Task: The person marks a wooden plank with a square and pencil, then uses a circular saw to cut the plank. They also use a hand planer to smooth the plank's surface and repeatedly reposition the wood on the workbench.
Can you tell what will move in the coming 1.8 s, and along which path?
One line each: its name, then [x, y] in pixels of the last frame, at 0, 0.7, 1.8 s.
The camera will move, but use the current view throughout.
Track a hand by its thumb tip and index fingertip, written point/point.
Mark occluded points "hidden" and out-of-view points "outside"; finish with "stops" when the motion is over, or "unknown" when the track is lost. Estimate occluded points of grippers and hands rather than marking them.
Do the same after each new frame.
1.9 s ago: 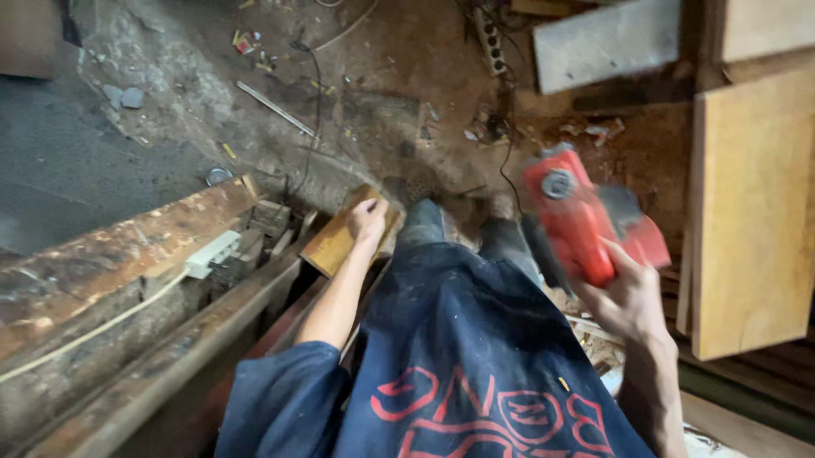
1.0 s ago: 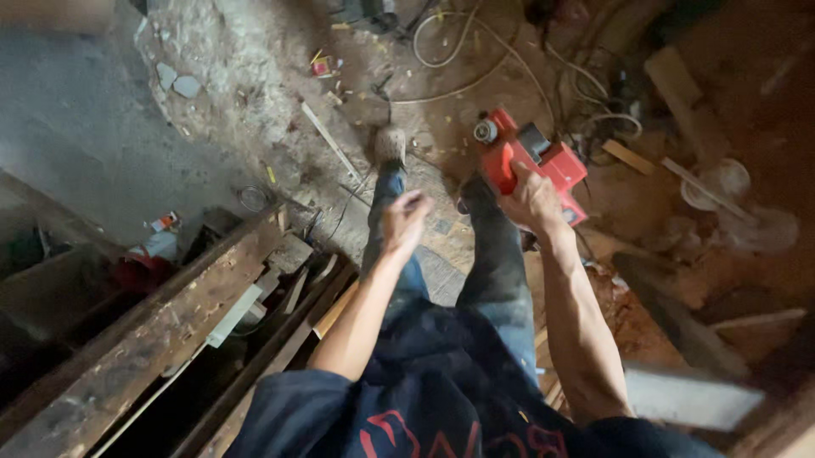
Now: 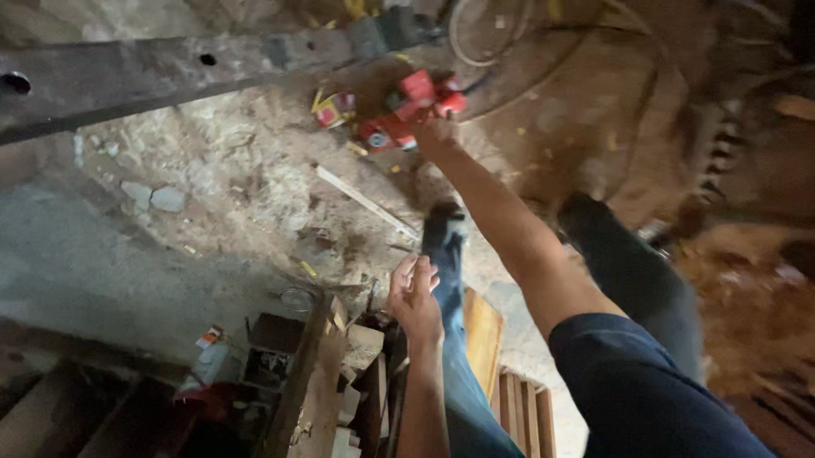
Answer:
red electric hand planer: [407, 114] outside hidden
left hand: [422, 263]/[418, 255] outside outside
right hand: [416, 135]/[414, 121] outside outside

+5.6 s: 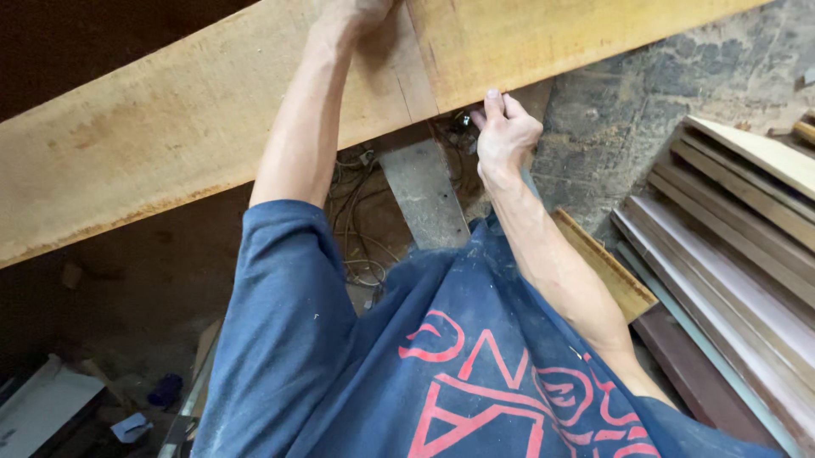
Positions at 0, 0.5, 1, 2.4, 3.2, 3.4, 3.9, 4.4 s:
wide yellow wooden plank: [560, 38] outside outside hidden hidden hidden hidden [474, 164]
red and grey circular saw: [301, 235] [301, 235] [301, 235] [301, 235] [301, 235] [303, 238] [300, 278] [351, 370]
right hand: [493, 92]/[486, 90] [498, 92]/[506, 89] [665, 17]/[657, 31] [425, 320]/[432, 314] [334, 247]/[325, 249] [327, 244]/[318, 243] [308, 290]/[298, 267] [359, 395]/[359, 375]

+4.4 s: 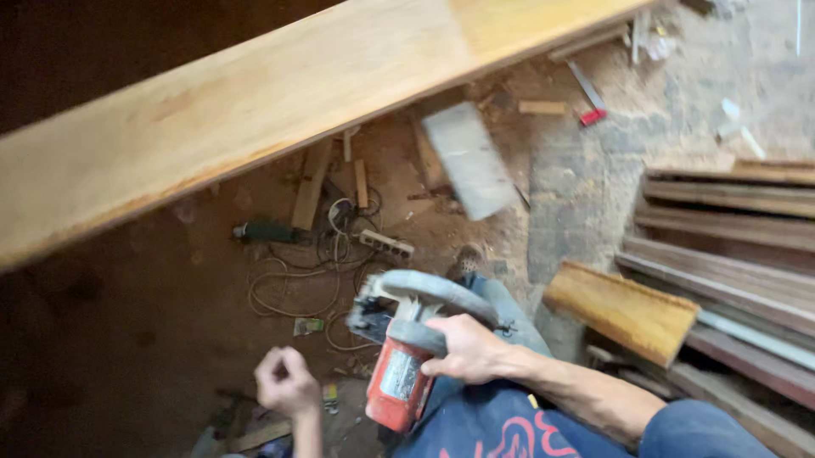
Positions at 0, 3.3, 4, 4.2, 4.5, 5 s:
wide yellow wooden plank: [541, 23] outside outside outside outside outside
red and grey circular saw: [414, 337] [478, 89] [481, 65] [478, 60] [479, 50] [466, 43]
left hand: [287, 350]/[279, 350] [488, 25]/outside [488, 26]/outside [489, 28]/outside [488, 23]/outside [485, 20]/outside
right hand: [429, 367]/[423, 345] [468, 72]/[469, 51] [466, 48]/[466, 24] [462, 42]/[460, 22] [462, 30]/[461, 8] [447, 12]/outside

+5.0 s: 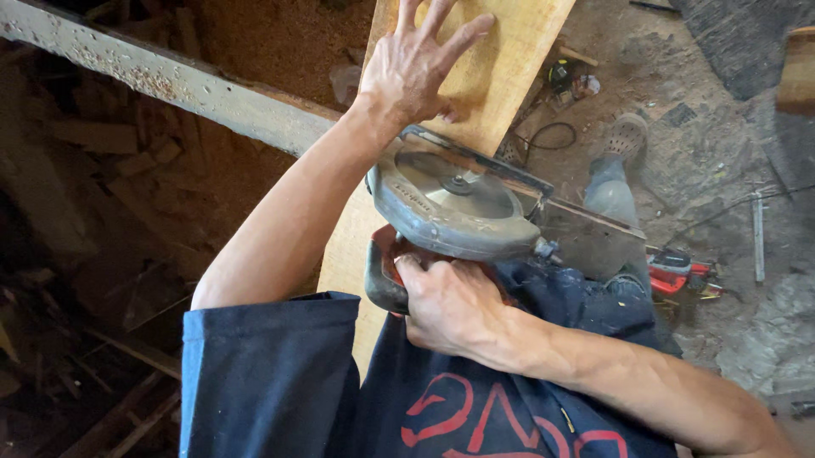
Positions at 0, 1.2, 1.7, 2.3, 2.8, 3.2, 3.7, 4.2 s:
wide yellow wooden plank: [503, 61] [496, 53] [502, 52] [501, 53] [490, 36] outside stops
red and grey circular saw: [452, 223] [419, 207] [398, 194] [373, 187] [230, 166] [270, 263] [276, 308] [276, 313]
left hand: [443, 118]/[489, 16] [441, 120]/[495, 4] [437, 121]/outside [440, 124]/outside [448, 112]/[489, 7] unknown
right hand: [421, 305]/[406, 269] [386, 287]/[369, 252] [368, 275]/[347, 236] [320, 279]/[320, 228] [323, 244]/[308, 209] [312, 264]/[282, 259] [324, 288]/[302, 294] [321, 305]/[301, 300]

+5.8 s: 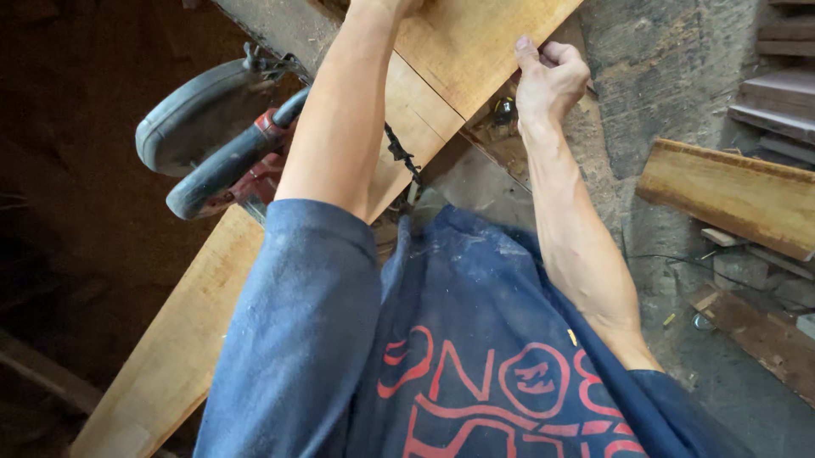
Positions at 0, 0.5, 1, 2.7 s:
wide yellow wooden plank: [490, 32] [476, 36] [473, 20] [488, 22]
right hand: [524, 35]/[535, 45] [522, 40]/[533, 51] [498, 78]/[502, 78] [519, 128]/[532, 109]

